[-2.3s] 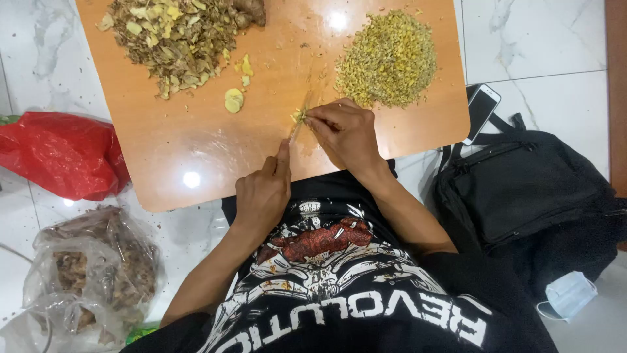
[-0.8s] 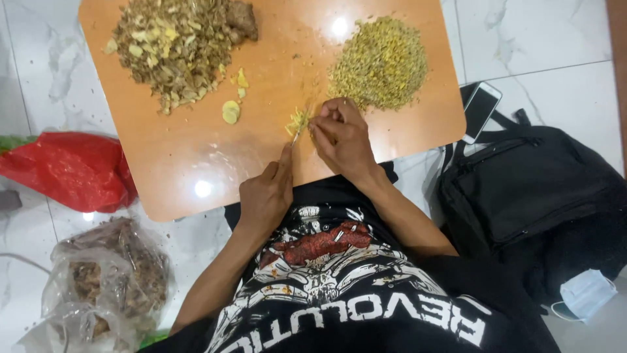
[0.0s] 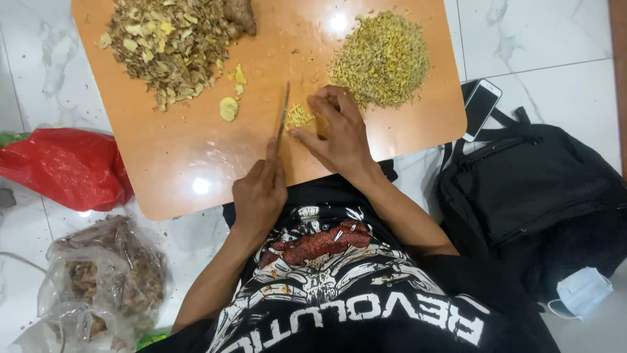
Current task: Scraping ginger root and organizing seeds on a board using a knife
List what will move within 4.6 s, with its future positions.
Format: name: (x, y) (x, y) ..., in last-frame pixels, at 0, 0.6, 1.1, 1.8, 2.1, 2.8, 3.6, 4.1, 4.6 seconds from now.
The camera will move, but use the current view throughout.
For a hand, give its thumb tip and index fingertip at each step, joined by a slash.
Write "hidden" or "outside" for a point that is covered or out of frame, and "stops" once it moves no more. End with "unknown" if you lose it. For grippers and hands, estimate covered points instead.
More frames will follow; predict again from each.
yellow-handled knife: (278, 140) (281, 133) (287, 134) (288, 136) (289, 138) (293, 139) (278, 136) (292, 141) (294, 137)
right hand: (292, 131)/(310, 105) (296, 120)/(295, 118) (301, 119)/(299, 118) (306, 122)/(304, 121) (306, 126)/(302, 120) (312, 122)/(310, 118) (327, 128)/(331, 110) (310, 123)/(309, 120) (310, 119)/(309, 118)

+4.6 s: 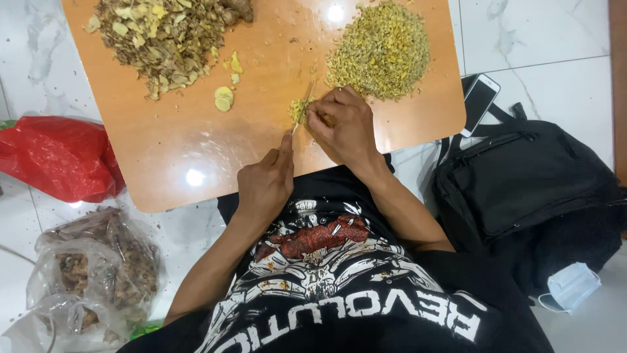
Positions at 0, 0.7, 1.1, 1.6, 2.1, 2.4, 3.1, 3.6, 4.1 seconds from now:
yellow-handled knife: (293, 131) (286, 133) (296, 134) (296, 135) (295, 139) (275, 136) (284, 139) (288, 134) (259, 127)
left hand: (287, 154)/(292, 131) (282, 154)/(288, 130) (291, 154)/(295, 135) (291, 155)/(296, 134) (290, 158)/(296, 141) (273, 154)/(274, 135) (277, 161)/(282, 140) (282, 154)/(288, 134) (258, 142)/(256, 124)
right hand: (310, 113)/(309, 111) (317, 114)/(316, 110) (316, 115)/(317, 113) (317, 115)/(319, 114) (319, 114)/(319, 114) (295, 126)/(302, 116) (305, 121)/(306, 119) (305, 118)/(306, 116) (316, 138)/(318, 107)

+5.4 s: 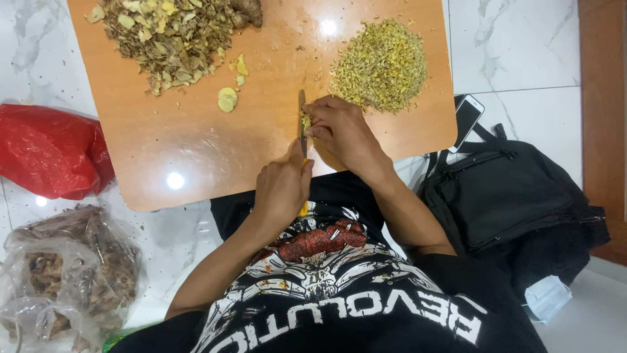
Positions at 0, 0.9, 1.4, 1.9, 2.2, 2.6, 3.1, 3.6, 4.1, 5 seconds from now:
yellow-handled knife: (304, 149) (376, 85) (338, 84) (332, 96) (188, 74) (152, 124) (153, 123) (159, 122) (207, 137) (257, 148)
stack of peeled ginger slices: (227, 99) (227, 99) (227, 99) (227, 99) (227, 99) (227, 99) (221, 100) (215, 101) (241, 111) (285, 127)
left hand: (312, 163)/(296, 143) (374, 97)/(380, 80) (333, 98)/(337, 75) (326, 110)/(330, 87) (210, 107)/(181, 63) (172, 135)/(170, 135) (167, 134)/(170, 134) (172, 135)/(176, 134) (210, 161)/(209, 148) (255, 163)/(246, 165)
right hand: (306, 135)/(304, 117) (417, 88)/(392, 38) (408, 70)/(409, 42) (418, 74)/(415, 36) (410, 45)/(411, 34) (252, 100)/(246, 89) (226, 107)/(226, 106) (225, 103)/(229, 97) (267, 122)/(258, 120) (283, 133)/(284, 122)

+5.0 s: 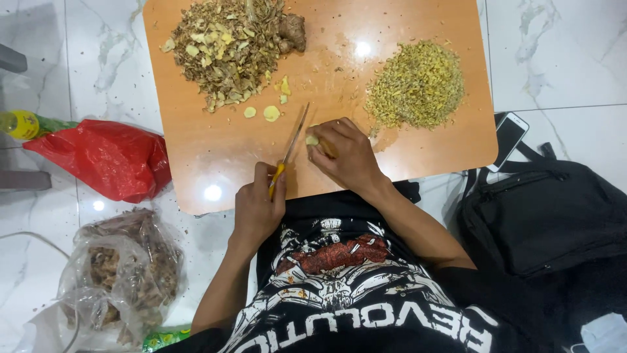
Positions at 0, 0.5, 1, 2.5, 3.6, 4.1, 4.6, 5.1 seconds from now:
yellow-handled knife: (286, 160) (295, 174) (300, 169) (302, 171) (301, 186) (307, 174) (297, 190) (297, 186)
stack of peeled ginger slices: (312, 141) (316, 135) (316, 138) (317, 142) (318, 153) (316, 155) stops
left hand: (283, 174)/(275, 175) (291, 192)/(288, 196) (295, 185)/(294, 186) (290, 187)/(289, 178) (289, 203)/(289, 196) (298, 191)/(296, 182) (290, 207)/(286, 203) (290, 203)/(288, 197)
right hand: (311, 146)/(312, 137) (315, 145)/(315, 145) (316, 145)/(316, 147) (318, 147)/(318, 149) (319, 155)/(321, 160) (319, 153)/(320, 160) (317, 154)/(316, 157) (317, 163)/(312, 161)

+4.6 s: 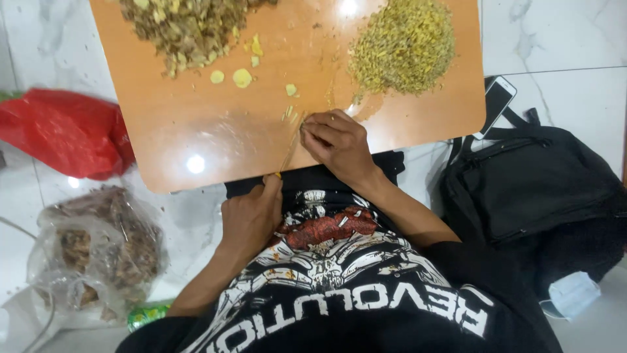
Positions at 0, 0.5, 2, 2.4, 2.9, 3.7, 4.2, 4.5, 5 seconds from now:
yellow-handled knife: (283, 167) (283, 163) (288, 162) (289, 159) (292, 160) (295, 151) (254, 148) (252, 153) (283, 160)
stack of peeled ginger slices: (302, 126) (300, 127) (305, 122) (306, 123) (308, 124) (309, 123) (312, 121) (314, 121) (317, 120)
left hand: (277, 186)/(272, 182) (277, 182)/(273, 176) (278, 188)/(279, 175) (277, 187)/(276, 175) (284, 183)/(280, 175) (289, 171)/(286, 171) (254, 164)/(248, 172) (252, 166)/(246, 175) (283, 174)/(277, 179)
right hand: (304, 127)/(304, 131) (305, 137)/(299, 136) (314, 134)/(308, 130) (286, 114)/(264, 90) (313, 129)/(315, 124) (315, 128)/(314, 123) (307, 128)/(288, 128) (308, 129)/(300, 125) (322, 129)/(317, 110)

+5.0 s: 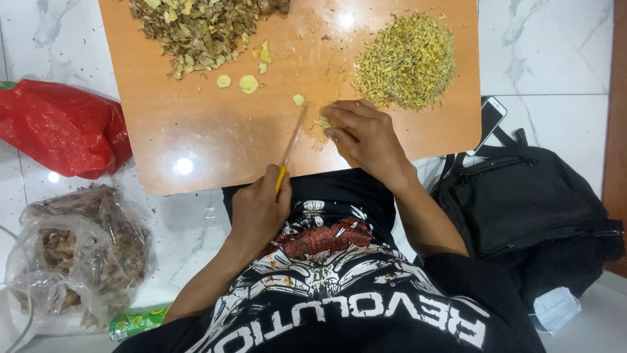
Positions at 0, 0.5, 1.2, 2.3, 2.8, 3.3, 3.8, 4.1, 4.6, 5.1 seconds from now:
yellow-handled knife: (286, 161) (305, 158) (312, 163) (316, 162) (317, 157) (318, 155) (319, 151) (318, 155) (318, 154) (318, 161)
stack of peeled ginger slices: (322, 123) (327, 124) (334, 129) (334, 128) (334, 125) (333, 124) (333, 124) (331, 124) stops
left hand: (285, 175)/(280, 179) (305, 172)/(299, 178) (305, 181)/(301, 176) (311, 177)/(307, 175) (314, 171)/(310, 173) (318, 170)/(311, 178) (319, 169)/(315, 172) (320, 169)/(313, 179) (320, 171)/(313, 176) (308, 178)/(306, 172)
right hand: (326, 132)/(323, 114) (331, 134)/(327, 131) (337, 130)/(336, 132) (340, 130)/(338, 132) (338, 130)/(339, 130) (340, 131)/(339, 131) (340, 128)/(337, 129) (340, 130)/(340, 130) (345, 127)/(344, 129) (356, 128)/(343, 113)

